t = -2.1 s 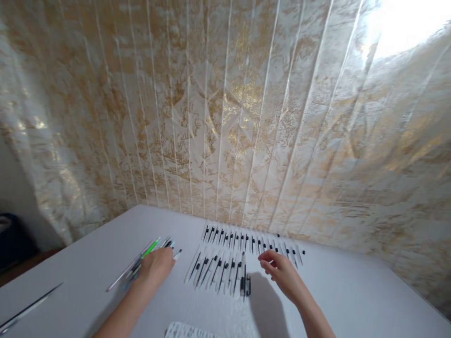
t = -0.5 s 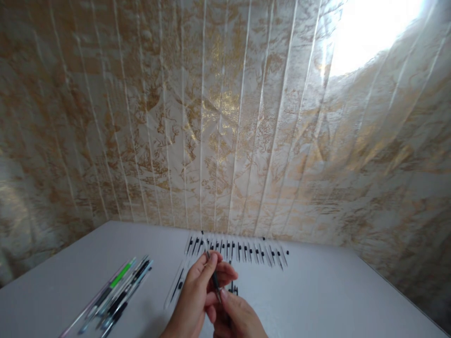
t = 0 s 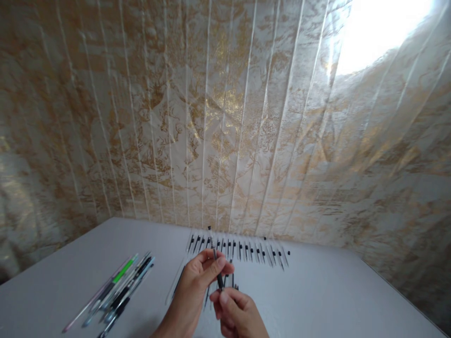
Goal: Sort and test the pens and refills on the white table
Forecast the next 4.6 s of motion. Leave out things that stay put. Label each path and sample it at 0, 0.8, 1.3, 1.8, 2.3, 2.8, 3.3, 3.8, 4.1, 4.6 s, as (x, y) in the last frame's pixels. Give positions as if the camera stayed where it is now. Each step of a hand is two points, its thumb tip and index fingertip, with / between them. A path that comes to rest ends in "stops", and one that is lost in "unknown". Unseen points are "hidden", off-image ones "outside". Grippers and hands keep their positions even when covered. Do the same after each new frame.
clear pen with black grip: (217, 268) (221, 268) (196, 244) (217, 264) (250, 284) (242, 279) (239, 277) (239, 281) stops
black ink refill: hidden hidden (206, 289) (223, 316) (271, 293) (249, 292) (242, 288) stops
left hand: (228, 257)/(223, 258) (224, 254)/(231, 253) (204, 239)/(206, 243) (220, 252)/(219, 261) (250, 293)/(244, 300) (247, 319)/(248, 299) (237, 314)/(247, 301) (238, 309)/(244, 313) stops
right hand: (221, 293)/(209, 303) (226, 286)/(211, 299) (210, 305)/(201, 322) (219, 307)/(216, 329) (272, 288)/(269, 303) (250, 283)/(252, 295) (255, 281)/(248, 283) (252, 269)/(245, 265) (253, 271)/(245, 268) (250, 269)/(243, 266)

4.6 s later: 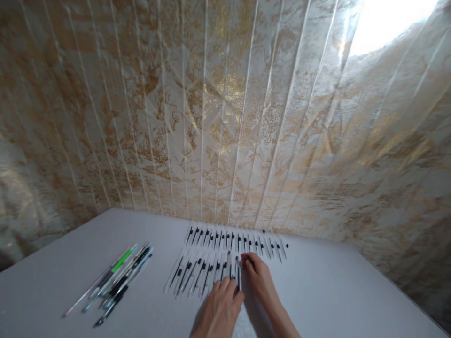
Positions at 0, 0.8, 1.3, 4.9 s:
right hand: (248, 260)/(241, 258) (248, 267)/(244, 267) (252, 282)/(241, 269) unknown

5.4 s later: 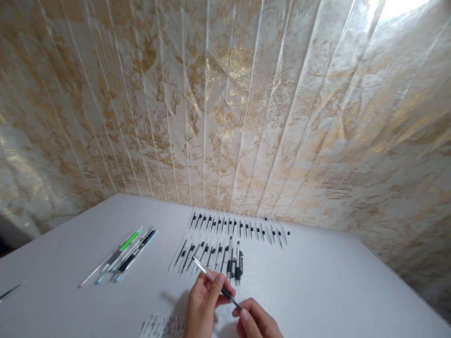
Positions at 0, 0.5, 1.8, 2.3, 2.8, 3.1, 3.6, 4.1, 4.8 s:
clear pen with black grip: (213, 280) (221, 278) (252, 269) (242, 260) stops
black ink refill: hidden (247, 285) (258, 269) (247, 265) stops
left hand: (226, 274)/(224, 286) (227, 262)/(226, 276) (254, 329)/(254, 293) (251, 317)/(251, 286) (247, 315)/(251, 291) (249, 317)/(250, 291) (249, 319)/(250, 293) stops

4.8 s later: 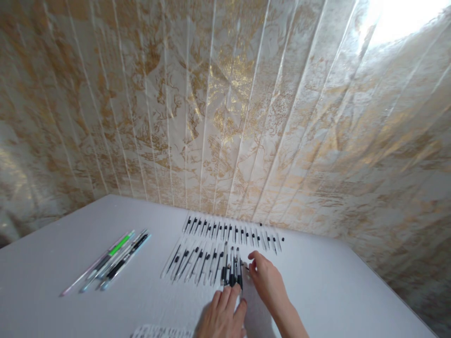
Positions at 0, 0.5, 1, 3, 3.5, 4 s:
thick black and clear pen: (126, 258) (126, 258) (126, 258) hidden (240, 314) (241, 305)
right hand: (257, 265)/(249, 260) (255, 285)/(247, 270) (254, 279)/(244, 268) unknown

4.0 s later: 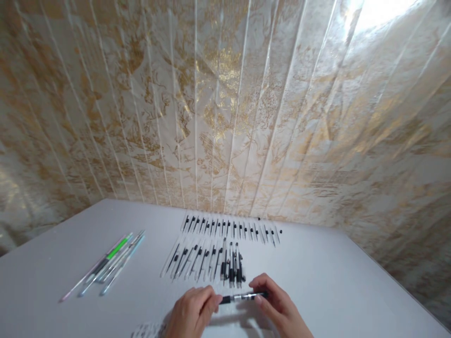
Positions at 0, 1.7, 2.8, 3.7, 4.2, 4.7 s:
thick black and clear pen: (240, 298) (271, 270) (259, 261) (257, 268) (252, 270) (250, 270)
left hand: (217, 293)/(213, 317) (236, 315)/(237, 315) (253, 292)/(259, 282) (252, 295)/(258, 283) (253, 286)/(249, 255) (250, 283)/(247, 253)
right hand: (257, 291)/(251, 293) (263, 262)/(268, 266) (260, 253)/(258, 249) (259, 249)/(259, 250) (259, 264)/(251, 252) (256, 267)/(248, 253)

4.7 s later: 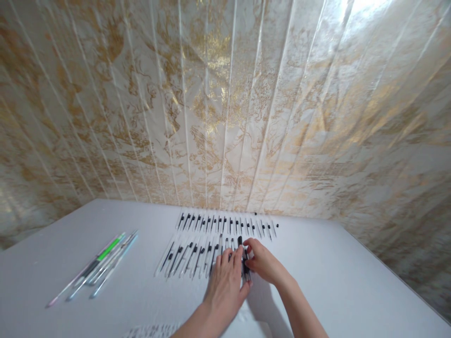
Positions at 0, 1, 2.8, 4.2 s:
green pen with gray grip: (105, 253) (105, 253) (230, 267) (247, 294)
thin pink and clear pen: (83, 271) (83, 271) (69, 243) (121, 253)
left hand: (246, 279)/(243, 248) (148, 234)/(151, 233) (79, 241)/(67, 248) (222, 301)/(223, 305)
right hand: (253, 263)/(244, 249) (258, 252)/(252, 243) (238, 252)/(242, 266) (257, 270)/(258, 288)

